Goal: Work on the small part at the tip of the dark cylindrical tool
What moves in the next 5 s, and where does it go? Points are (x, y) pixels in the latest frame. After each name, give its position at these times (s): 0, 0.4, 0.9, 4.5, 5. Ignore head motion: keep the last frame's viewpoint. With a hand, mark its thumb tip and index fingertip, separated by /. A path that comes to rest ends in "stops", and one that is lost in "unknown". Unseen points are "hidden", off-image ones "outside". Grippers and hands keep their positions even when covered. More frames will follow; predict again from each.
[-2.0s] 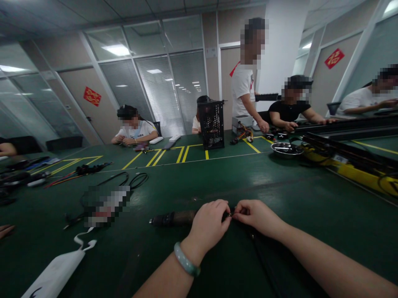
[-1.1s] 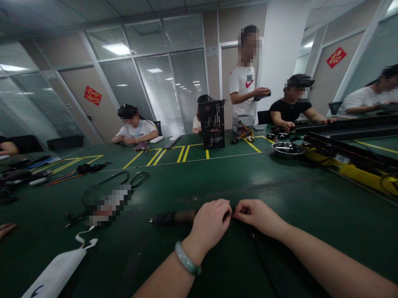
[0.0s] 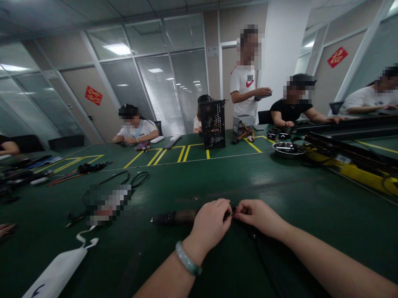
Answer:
dark cylindrical tool: (190, 216) (190, 217) (190, 216) (268, 216) (187, 213)
left hand: (229, 217)/(232, 214) (230, 218)/(231, 214) (229, 217)/(231, 215) (225, 201)/(221, 182) (220, 198)/(219, 182)
right hand: (236, 216)/(237, 217) (236, 215)/(237, 217) (233, 215)/(237, 217) (295, 234)/(284, 212) (214, 217)/(201, 204)

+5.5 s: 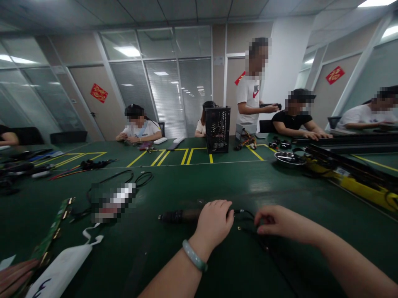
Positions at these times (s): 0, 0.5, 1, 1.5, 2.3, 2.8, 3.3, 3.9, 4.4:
left hand: (233, 210)/(235, 204) (233, 218)/(233, 213) (234, 220)/(235, 215) (234, 220)/(236, 217) (234, 220)/(238, 217) (235, 215)/(236, 217) (234, 220)/(238, 217) stops
right hand: (260, 230)/(258, 226) (248, 226)/(247, 227) (245, 216)/(244, 217) (248, 221)/(243, 220) (246, 220)/(241, 221) (241, 219)/(238, 220) (240, 217)/(240, 220) stops

